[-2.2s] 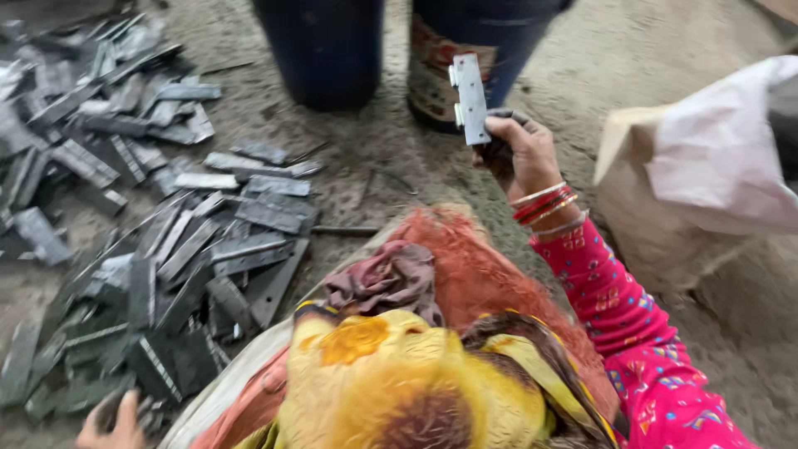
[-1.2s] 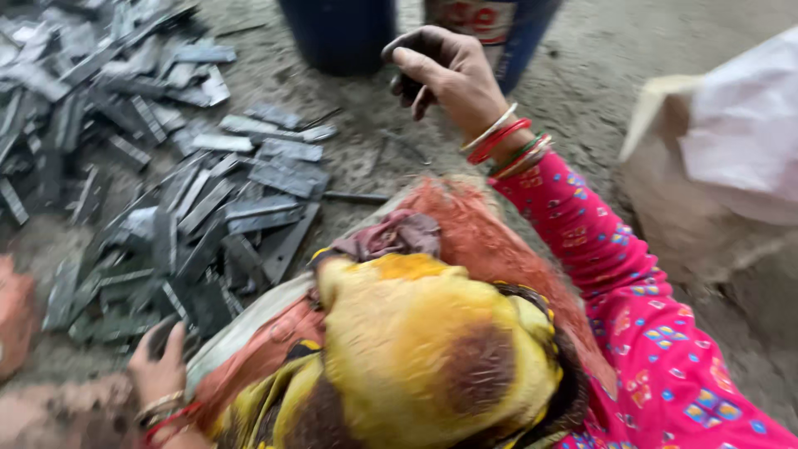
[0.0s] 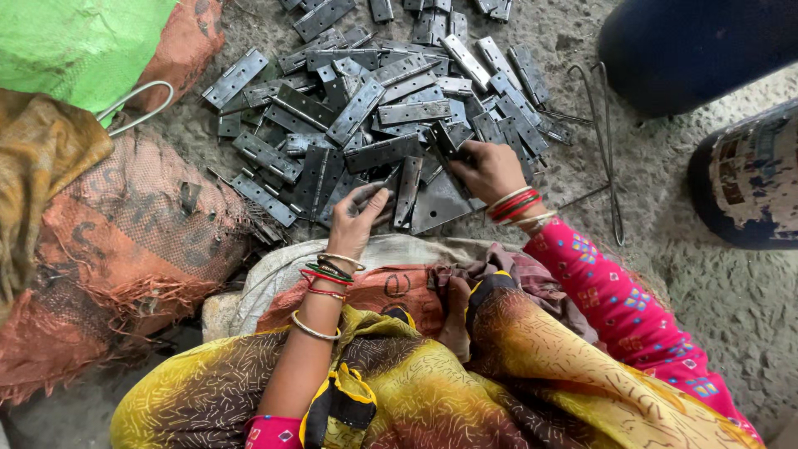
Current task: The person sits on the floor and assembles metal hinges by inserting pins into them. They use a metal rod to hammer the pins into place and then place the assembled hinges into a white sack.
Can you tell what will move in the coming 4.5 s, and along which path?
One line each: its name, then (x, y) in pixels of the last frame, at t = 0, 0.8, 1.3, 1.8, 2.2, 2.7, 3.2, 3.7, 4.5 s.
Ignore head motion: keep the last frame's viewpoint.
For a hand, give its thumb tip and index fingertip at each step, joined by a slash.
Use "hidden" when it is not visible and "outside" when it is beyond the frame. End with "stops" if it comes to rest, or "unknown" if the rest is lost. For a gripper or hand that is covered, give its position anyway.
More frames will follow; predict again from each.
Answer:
folded steel hinge with pin: hidden hidden hidden hidden hidden hidden hidden (403, 186) (470, 150)
stack of steel hinges: hidden (361, 211) (346, 210) (348, 213) (361, 215) (359, 211) (375, 213) (343, 208) (340, 216)
left hand: (382, 194)/(386, 188) (363, 196)/(359, 189) (354, 194)/(360, 190) (357, 196)/(359, 192) (371, 196)/(370, 193) (364, 196)/(369, 192) (366, 194)/(377, 193) (348, 190)/(357, 185) (346, 194)/(356, 189)
right hand: (452, 167)/(457, 162) (482, 162)/(500, 153) (481, 195)/(484, 173) (460, 223)/(469, 191) (450, 190)/(461, 169) (489, 164)/(507, 156) (409, 197)/(416, 194) (390, 186)/(417, 177) (471, 161)/(475, 142)

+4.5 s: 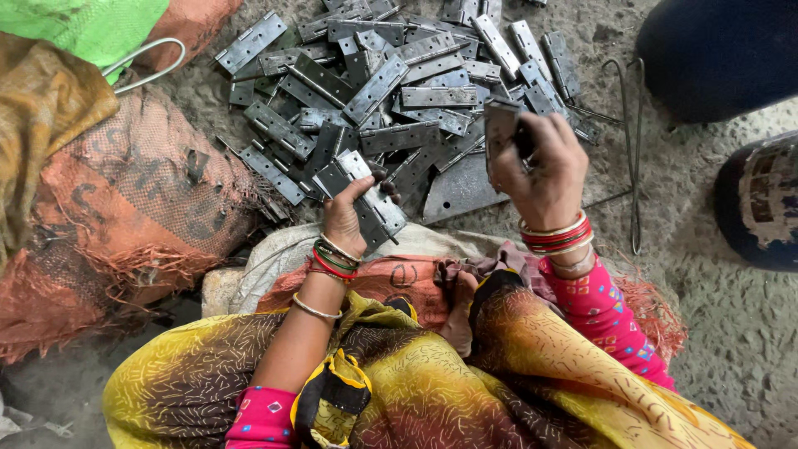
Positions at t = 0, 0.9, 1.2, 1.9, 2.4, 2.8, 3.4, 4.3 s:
folded steel hinge with pin: (504, 140) (643, 175) outside hidden hidden hidden hidden hidden
stack of steel hinges: (360, 200) (360, 198) (375, 185) (369, 192) (363, 197) (372, 202) (371, 196) (374, 195)
left hand: (369, 177)/(379, 172) (367, 177)/(370, 169) (395, 181)/(400, 173) unknown
right hand: (503, 151)/(509, 131) (661, 172)/(653, 173) outside outside (714, 152)/(750, 124) (430, 152)/(425, 133) (434, 150)/(439, 147) (427, 182)/(419, 156)

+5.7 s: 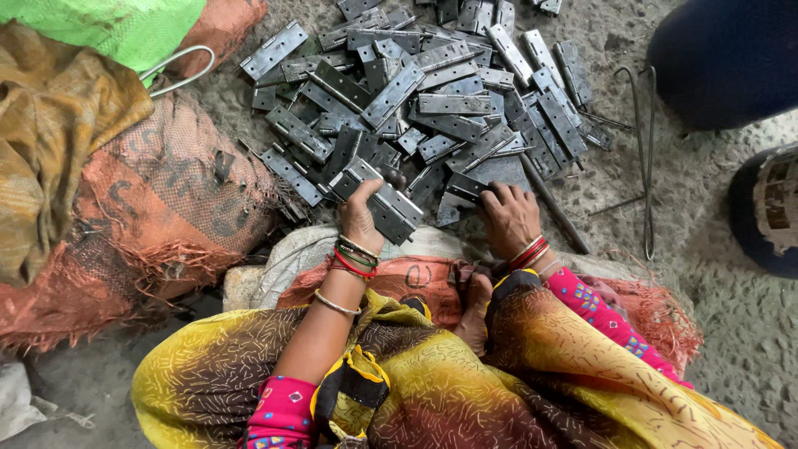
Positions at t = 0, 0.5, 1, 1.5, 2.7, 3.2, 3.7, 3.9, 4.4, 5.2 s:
stack of steel hinges: (377, 201) (376, 200) (376, 198) (398, 200) (391, 206) (390, 207) (384, 204) (386, 205) (401, 201) (502, 144)
thick metal rod: (554, 203) (554, 203) (554, 203) (554, 203) (554, 203) (554, 203) (554, 203) (554, 203) (539, 183) (578, 202)
left hand: (377, 180)/(381, 177) (375, 180)/(378, 176) (375, 175)/(378, 171) (398, 182)/(403, 179) (390, 182)/(403, 180) (389, 182)/(398, 180) (382, 178)/(393, 176) (377, 173)/(395, 174) (402, 180)/(402, 175) (519, 166)/(504, 133)
right hand: (480, 209)/(482, 195) (519, 191)/(521, 178) (503, 194)/(498, 175) (480, 156)/(476, 139) (488, 188)/(495, 167) (488, 188)/(483, 175) (493, 210)/(486, 198) (484, 184)/(485, 169) (524, 190)/(536, 183) (594, 235)/(606, 231)

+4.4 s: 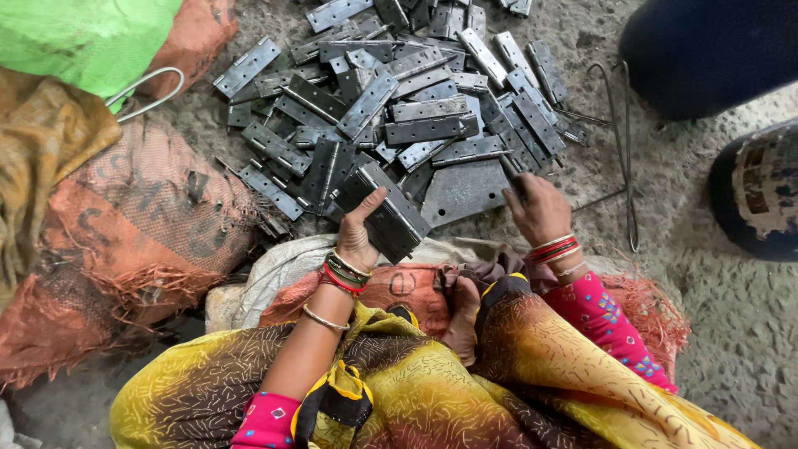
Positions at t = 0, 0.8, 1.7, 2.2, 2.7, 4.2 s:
stack of steel hinges: (383, 213) (478, 152) (485, 165) stops
thick metal rod: (519, 187) (562, 200) (698, 77) (618, 114) (564, 122) (531, 177)
left hand: (382, 193)/(382, 187) (496, 173)/(479, 141) (498, 180)/(483, 145) (499, 181)/(487, 147) stops
right hand: (504, 195)/(515, 188) (575, 235)/(587, 230) (623, 176)/(616, 149) (591, 187)/(601, 158) (565, 190)/(576, 165) (554, 215)/(558, 208)

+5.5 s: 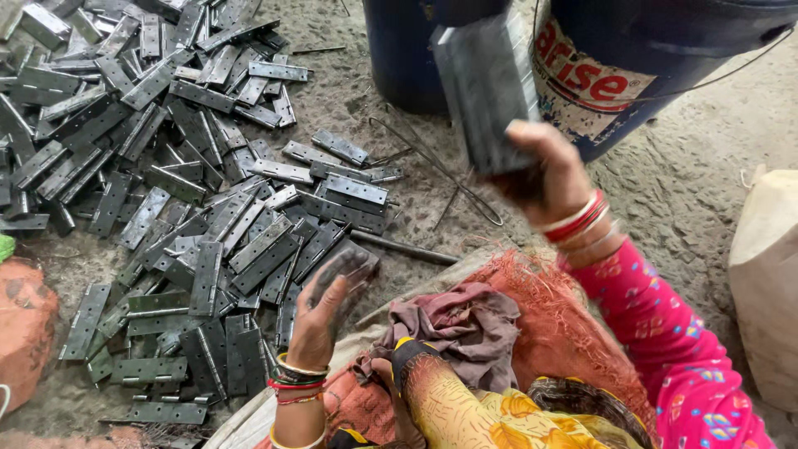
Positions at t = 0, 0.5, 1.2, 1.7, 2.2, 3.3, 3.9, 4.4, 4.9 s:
stack of steel hinges: hidden hidden hidden hidden hidden (268, 352) (262, 357) (255, 361) (259, 367)
left hand: (340, 278)/(351, 254) (319, 286)/(324, 271) (250, 320)/(256, 307) (271, 334)/(275, 325) (281, 329)/(284, 322) (265, 344)/(279, 334) (247, 342)/(258, 331) (223, 364)/(256, 331) (248, 347)/(263, 331)

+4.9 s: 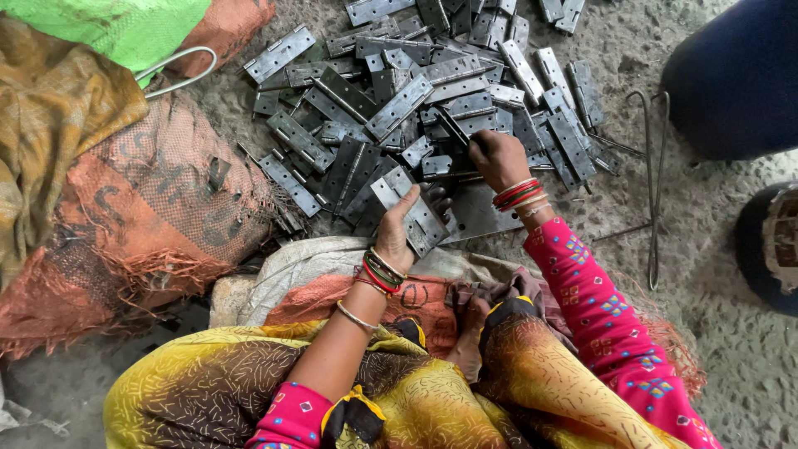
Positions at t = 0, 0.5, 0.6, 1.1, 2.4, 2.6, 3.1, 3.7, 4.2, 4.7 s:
dark folded steel hinge: hidden hidden hidden hidden (449, 162) (469, 161) (482, 201) (501, 195) (510, 215) (507, 218)
left hand: (417, 190)/(435, 188) (410, 191)/(421, 187) (411, 188)/(424, 186) (432, 199)/(436, 195) (432, 200)/(439, 197) (426, 194)/(434, 190) (418, 197)/(427, 195) (431, 200)/(437, 197) (428, 198)/(433, 197) (426, 195)/(434, 194)
right hand: (472, 148)/(478, 145) (511, 188)/(515, 186) (492, 211)/(503, 203) (469, 205)/(474, 197) (461, 182)/(469, 169) (475, 175)/(482, 167) (493, 230)/(500, 198) (497, 215)/(516, 205) (532, 224)/(537, 221) (531, 223)/(533, 231)

